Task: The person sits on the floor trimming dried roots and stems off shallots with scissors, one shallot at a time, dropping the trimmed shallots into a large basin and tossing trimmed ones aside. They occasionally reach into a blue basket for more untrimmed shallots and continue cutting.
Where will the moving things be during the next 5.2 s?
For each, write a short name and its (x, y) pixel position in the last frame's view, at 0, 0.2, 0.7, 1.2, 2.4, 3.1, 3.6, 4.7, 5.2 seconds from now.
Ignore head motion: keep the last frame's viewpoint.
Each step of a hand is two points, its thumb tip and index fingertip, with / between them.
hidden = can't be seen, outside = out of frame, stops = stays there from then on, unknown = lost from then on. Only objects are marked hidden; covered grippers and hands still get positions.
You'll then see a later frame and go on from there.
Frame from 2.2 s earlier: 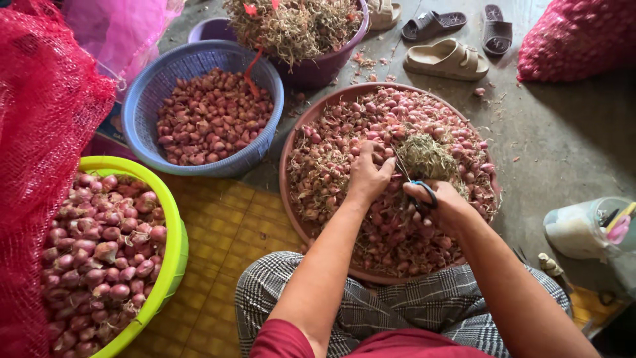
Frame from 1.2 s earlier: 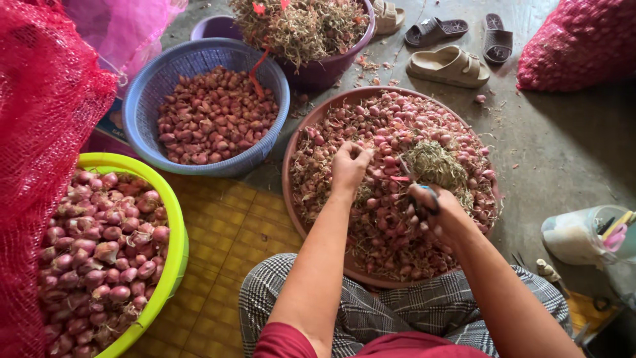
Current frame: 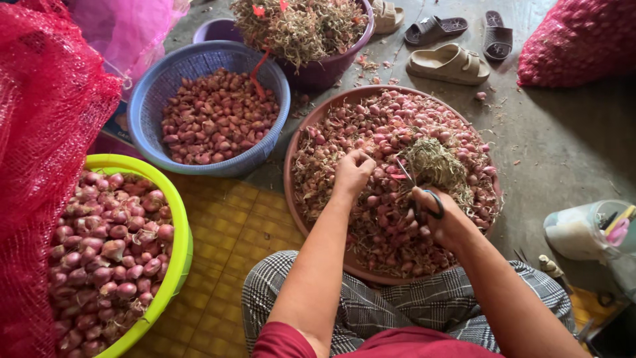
blue-handled scissors: (417, 189) (421, 196) (404, 210) (404, 203) (413, 230) (404, 220) (420, 246) (399, 228) (405, 232)
handful of trimmed shallots: hidden hidden hidden hidden (366, 194) (364, 200) hidden (372, 213) (367, 208)
left hand: (375, 160)/(374, 164) (382, 170)/(375, 164) (382, 185)/(372, 184) (382, 184)/(375, 178) (373, 195)/(366, 188) (372, 201)/(369, 199) (380, 218)/(370, 209) (381, 219)/(375, 214) (377, 210)/(371, 209)
right hand: (417, 190)/(410, 200) (419, 198)/(414, 208) (396, 211)/(397, 220) (398, 212)/(402, 211) (408, 239)/(410, 239) (399, 228)/(400, 227) (414, 254)/(417, 250) (391, 237)/(397, 232) (401, 238)/(403, 238)

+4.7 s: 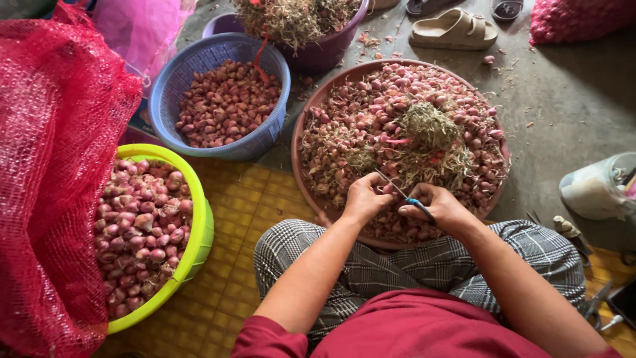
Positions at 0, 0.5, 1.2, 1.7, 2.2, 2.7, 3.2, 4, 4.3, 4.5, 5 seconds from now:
blue-handled scissors: (409, 200) (416, 204) (412, 187) (448, 196) (420, 199) (445, 189) (440, 216) (424, 206) (438, 201) (440, 208) (427, 197)
handful of trimmed shallots: (384, 189) (378, 184) (394, 197) (387, 176) (395, 187) (356, 171) (381, 185) (386, 179) (388, 176) (390, 174) (382, 178)
left hand: (393, 194)/(386, 189) (389, 186)/(383, 186) (401, 205)/(398, 191) (393, 181)/(390, 173) (401, 190)/(399, 182) (380, 167)/(373, 173) (391, 186)/(385, 185) (396, 193)/(388, 193) (398, 174)/(392, 165) (397, 175)/(391, 172) (399, 182)/(395, 181)
right hand: (401, 209)/(408, 204) (412, 210)/(415, 211) (403, 195)/(409, 176) (435, 202)/(439, 189) (417, 205)/(420, 206) (440, 193)/(436, 194) (434, 223)/(437, 224) (418, 216)/(422, 211) (432, 207)/(431, 204) (432, 214)/(435, 217) (417, 207)/(420, 197)

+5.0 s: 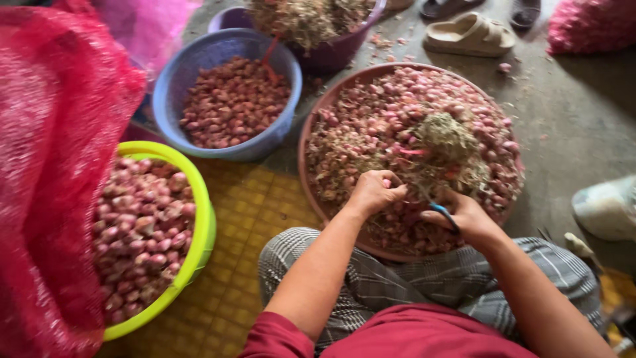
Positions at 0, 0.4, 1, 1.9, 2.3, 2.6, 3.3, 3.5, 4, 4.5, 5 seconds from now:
blue-handled scissors: (434, 206) (483, 180) (469, 125) (475, 152) (476, 150) (476, 153) (479, 158) (479, 160) (478, 157) (477, 163) (442, 184)
tied bunch of shallots with dried stems: (440, 148) (440, 148) (442, 143) (434, 138) (433, 135) (433, 136) (436, 141) (437, 140) (435, 140) (429, 140) (442, 139)
handful of trimmed shallots: (389, 184) (221, 112) hidden hidden hidden hidden hidden hidden hidden hidden hidden
left hand: (406, 188)/(401, 187) (311, 106)/(273, 74) (377, 182)/(370, 169) (368, 341)/(373, 328) outside/(377, 343) (377, 355)/(380, 341) (372, 355)/(379, 345) outside/(375, 357) outside unknown
right hand: (423, 216)/(426, 205) (455, 185)/(479, 167) (442, 142)/(466, 111) (453, 162)/(471, 123) (449, 165)/(470, 123) (455, 164)/(470, 124) (457, 169)/(475, 129) (455, 168)/(475, 131) (446, 170)/(474, 130) (455, 167)/(491, 134) (432, 188)/(437, 191)

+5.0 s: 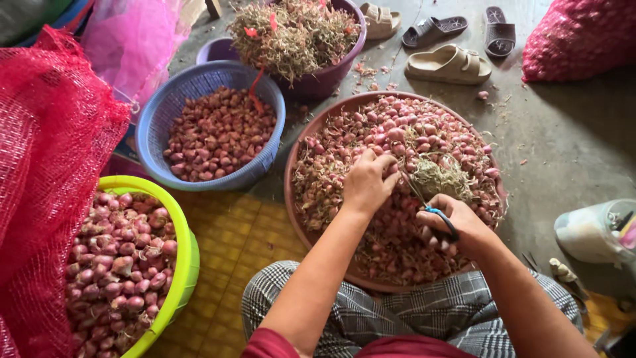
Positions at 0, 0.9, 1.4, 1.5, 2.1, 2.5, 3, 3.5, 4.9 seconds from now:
blue-handled scissors: (428, 209) (427, 206) (422, 203) (429, 206) (414, 199) (405, 209) (405, 205) (418, 205) (409, 203)
left hand: (397, 175)/(391, 162) (382, 168)/(375, 161) (387, 171)/(383, 158) (386, 170)/(381, 160) (383, 170)/(381, 164) (366, 166)/(370, 160) (373, 171)/(378, 168) (386, 164)/(380, 152) (383, 178)/(381, 180)
right hand: (418, 214)/(424, 215) (417, 205)/(422, 213) (414, 206)/(422, 213) (419, 209)/(428, 216) (406, 204)/(413, 210) (395, 218)/(404, 215) (394, 214)/(401, 208) (410, 206)/(412, 213) (402, 208)/(408, 214)

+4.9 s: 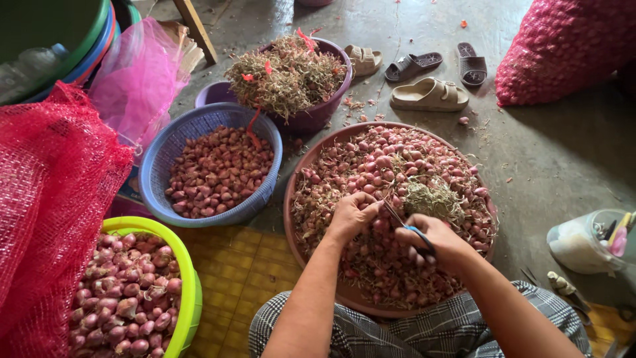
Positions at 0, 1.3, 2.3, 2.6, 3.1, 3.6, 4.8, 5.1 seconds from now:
blue-handled scissors: (405, 227) (410, 225) (425, 228) (426, 227) (423, 231) (402, 221) (402, 221) (412, 224)
left hand: (378, 204)/(376, 206) (371, 203)/(367, 201) (380, 198)/(376, 191) (390, 201)/(384, 193) (386, 198)/(382, 190) (379, 203)/(376, 192) (375, 210)/(375, 201) (371, 207)/(371, 198)
right hand: (399, 232)/(406, 237) (399, 230)/(406, 230) (420, 233)/(424, 239) (419, 229)/(423, 235) (417, 233)/(421, 240) (394, 222)/(395, 230) (393, 222)/(398, 232) (400, 225)/(406, 235)

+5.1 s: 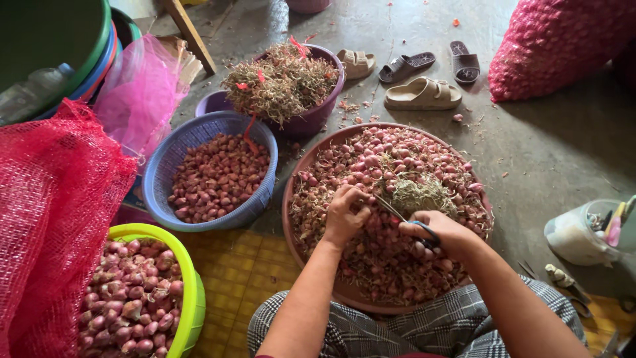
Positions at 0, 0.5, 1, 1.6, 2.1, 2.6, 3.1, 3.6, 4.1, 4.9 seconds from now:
blue-handled scissors: (409, 223) (396, 217) (397, 218) (403, 224) (387, 222) (398, 235) (408, 228) (391, 219) (416, 229) (403, 229)
left hand: (369, 207)/(368, 198) (372, 210)/(372, 200) (375, 208)/(372, 204) (360, 200)/(359, 190) (356, 197)/(355, 188) (366, 197)/(366, 189) (364, 193)/(362, 188) (364, 198)/(360, 192) (361, 193)/(362, 195) (375, 210)/(368, 204)
right hand: (398, 224)/(405, 233) (385, 218)/(390, 224) (387, 222)/(391, 228) (395, 225)/(396, 234) (375, 223)/(382, 228) (386, 248)/(400, 237) (401, 233)/(406, 236) (381, 224)/(385, 228) (408, 230)/(407, 233) (395, 231)/(397, 239)

